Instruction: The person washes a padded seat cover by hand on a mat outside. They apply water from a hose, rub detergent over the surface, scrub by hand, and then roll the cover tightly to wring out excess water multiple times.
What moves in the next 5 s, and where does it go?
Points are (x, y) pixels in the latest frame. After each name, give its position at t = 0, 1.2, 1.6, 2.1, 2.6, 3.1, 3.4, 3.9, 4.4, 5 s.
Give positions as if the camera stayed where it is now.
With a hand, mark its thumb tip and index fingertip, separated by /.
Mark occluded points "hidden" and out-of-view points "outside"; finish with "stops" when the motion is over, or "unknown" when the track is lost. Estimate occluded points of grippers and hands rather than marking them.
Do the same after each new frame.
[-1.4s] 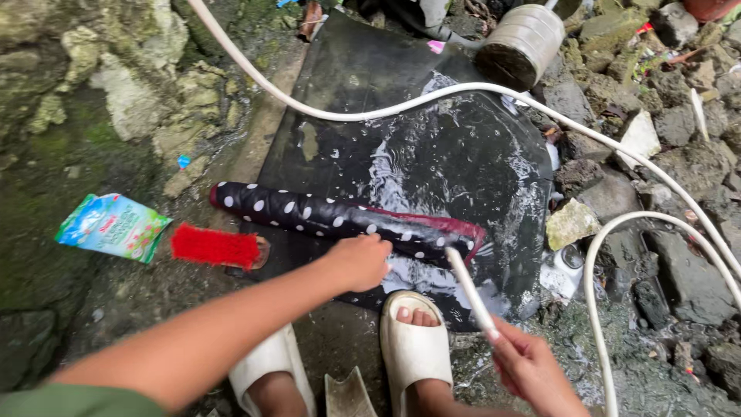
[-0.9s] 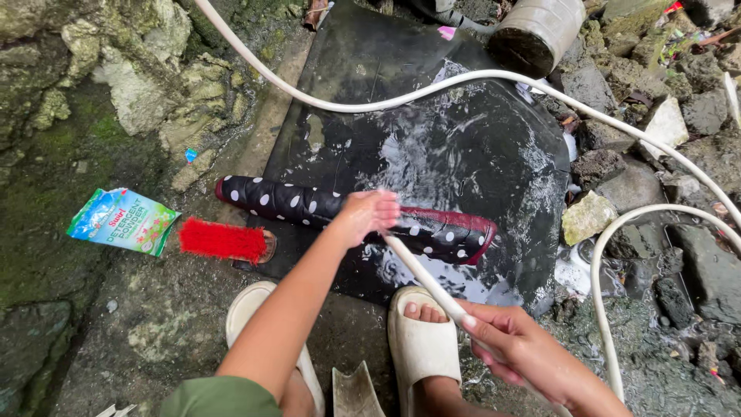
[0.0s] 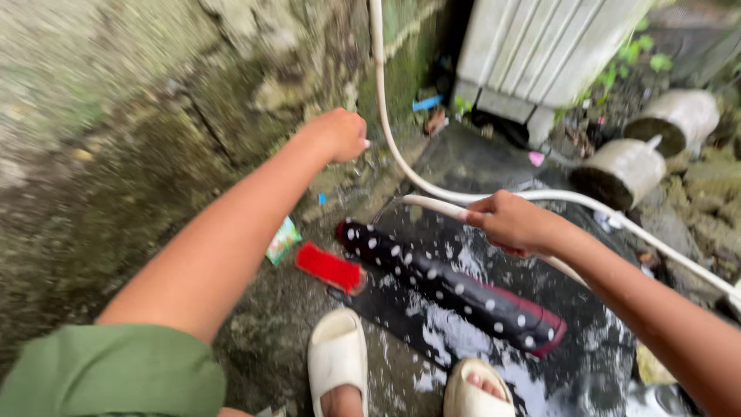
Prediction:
maroon and black polka-dot padded seat cover: (449, 286) (449, 286) (449, 286) (449, 286) (458, 247) (450, 263) (473, 246) (529, 251) (519, 253) (521, 250)
white water hose: (452, 210) (450, 198) (497, 196) (549, 203) (558, 285) stops
right hand: (462, 217)/(462, 224) (441, 208)/(471, 220) (471, 208)/(501, 217) (526, 218)/(534, 233) (579, 332)/(540, 347) (543, 305)/(526, 313) (568, 332)/(552, 331) (567, 359)/(540, 348) (549, 370)/(560, 363) (540, 356)/(538, 360)

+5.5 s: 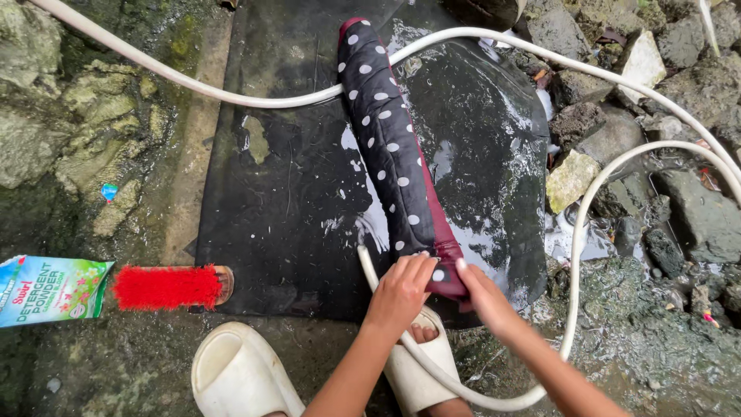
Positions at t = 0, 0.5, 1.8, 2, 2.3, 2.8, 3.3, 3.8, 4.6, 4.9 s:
maroon and black polka-dot padded seat cover: (396, 160) (394, 144) (387, 114) (382, 114) (382, 110) (406, 181) (403, 167) (405, 167) (409, 144) (404, 143)
left hand: (427, 291)/(433, 257) (429, 259)/(424, 227) (431, 214)/(418, 182) (428, 218)/(410, 167) (423, 208)/(406, 165) (438, 283)/(419, 231) (441, 241)/(419, 198) (427, 214)/(417, 206) (445, 129)/(430, 141) (442, 141)/(427, 154)
right hand: (462, 264)/(456, 270) (425, 233)/(431, 236) (423, 176)/(428, 177) (413, 155)/(422, 165) (413, 138)/(423, 126) (439, 223)/(444, 217) (427, 187)/(432, 192) (438, 196)/(437, 180) (458, 132)/(451, 139) (452, 144)/(445, 144)

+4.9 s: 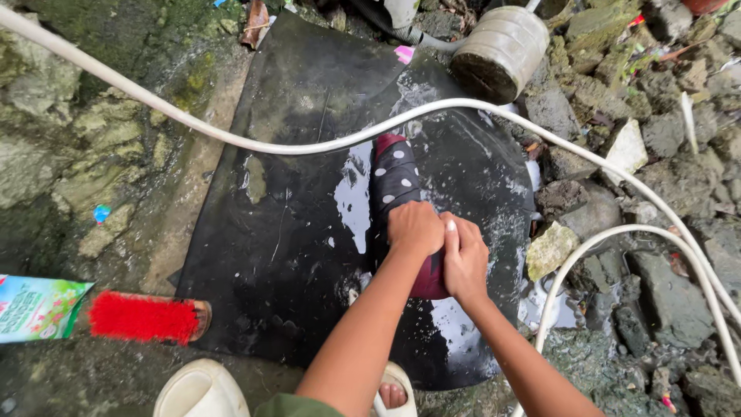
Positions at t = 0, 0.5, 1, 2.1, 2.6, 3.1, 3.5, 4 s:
maroon and black polka-dot padded seat cover: (408, 208) (400, 206) (399, 193) (407, 261) (410, 263) (414, 240) (415, 242) (420, 216)
left hand: (444, 214)/(427, 222) (403, 202)/(389, 216) (410, 208)/(402, 193) (417, 263)/(406, 261) (420, 272)/(405, 252) (415, 220)/(398, 204) (409, 225)/(399, 206) (404, 157)/(399, 165)
right hand: (453, 223)/(446, 219) (408, 205)/(405, 208) (414, 176)/(413, 186) (430, 285)/(443, 258) (427, 261)/(431, 246) (414, 199)/(414, 200) (424, 221)/(433, 204) (418, 155)/(403, 172)

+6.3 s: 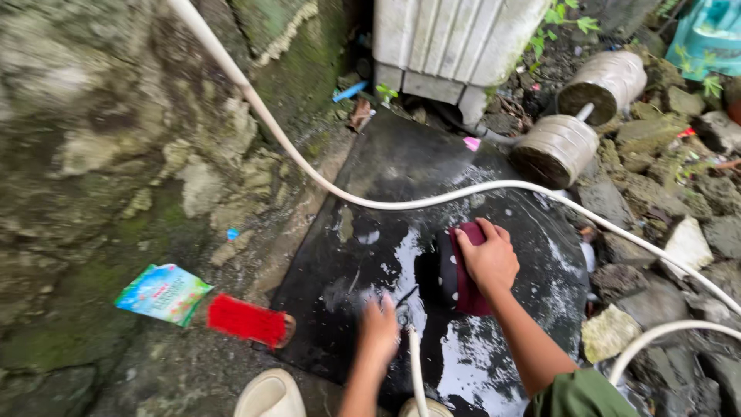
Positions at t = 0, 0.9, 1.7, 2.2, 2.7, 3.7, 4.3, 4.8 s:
maroon and black polka-dot padded seat cover: (465, 269) (475, 263) (401, 290) (395, 288) (398, 299) (436, 269) (465, 271) (457, 258)
white water hose: (417, 373) (461, 302) (371, 320) (366, 301) (409, 332) (413, 325) (409, 325) (391, 323)
left hand: (383, 286)/(372, 281) (466, 298)/(467, 305) (374, 312)/(386, 314) (372, 294)/(386, 294) (411, 330)/(422, 337) (416, 323)/(429, 333) (410, 324)/(424, 334) (389, 318)/(403, 322)
right hand: (458, 232)/(479, 221) (474, 235)/(494, 237) (368, 290)/(400, 274) (381, 277)/(387, 260) (415, 300)/(417, 292) (443, 289)/(454, 262) (408, 342)/(410, 304) (420, 324)/(427, 317)

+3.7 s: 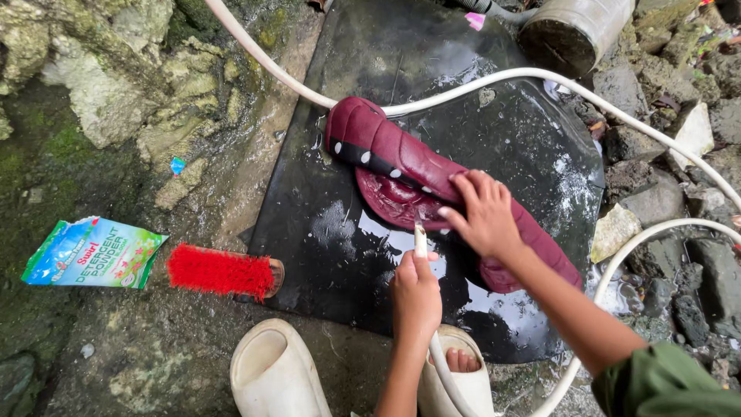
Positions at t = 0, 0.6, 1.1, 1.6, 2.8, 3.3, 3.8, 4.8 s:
maroon and black polka-dot padded seat cover: (438, 185) (473, 186) (463, 171) (465, 217) (475, 197) stops
white water hose: (420, 257) (414, 256) (392, 254) (387, 259) (393, 231) (449, 237) (484, 249) (595, 181)
left hand: (420, 252)/(434, 260) (412, 253)/(428, 261) (387, 248)/(402, 249) (386, 245)/(369, 241) (378, 194)/(378, 206) unknown
right hand: (448, 209)/(460, 176) (408, 270)/(409, 229) (421, 249)/(428, 241) (440, 157)/(443, 125) (390, 251)/(393, 216) (451, 231)/(442, 211) (479, 239)/(465, 219) (578, 158)/(550, 133)

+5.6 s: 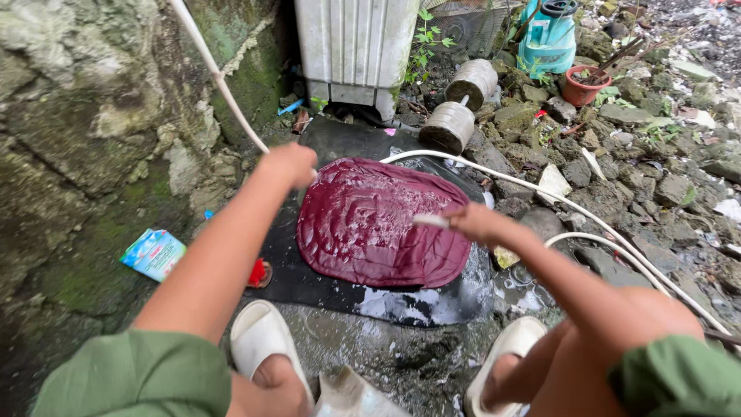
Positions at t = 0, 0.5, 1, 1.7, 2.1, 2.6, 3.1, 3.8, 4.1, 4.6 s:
maroon and black polka-dot padded seat cover: (384, 224) (384, 224) (384, 224) (384, 224) (384, 224) (384, 224) (384, 224) (384, 224) (384, 224) (400, 255)
white water hose: (442, 222) (495, 244) (502, 275) (505, 257) (487, 254) (471, 237) (460, 225) (466, 218) (427, 278) (382, 310)
left hand: (311, 178)/(306, 171) (429, 297)/(417, 312) (412, 324)/(416, 335) (386, 300)/(388, 301) (370, 183)/(363, 182) (308, 183)/(300, 166) (312, 208)/(306, 186) (376, 245)/(373, 234) (392, 270)/(390, 255) (373, 239)/(351, 221)
right hand: (451, 224)/(443, 221) (509, 245)/(494, 235) (510, 279)/(500, 269) (515, 264)/(505, 257) (497, 260)/(488, 254) (482, 242)/(471, 237) (473, 232)/(464, 225) (471, 225)/(461, 216) (425, 287)/(427, 264) (477, 261)/(508, 266)

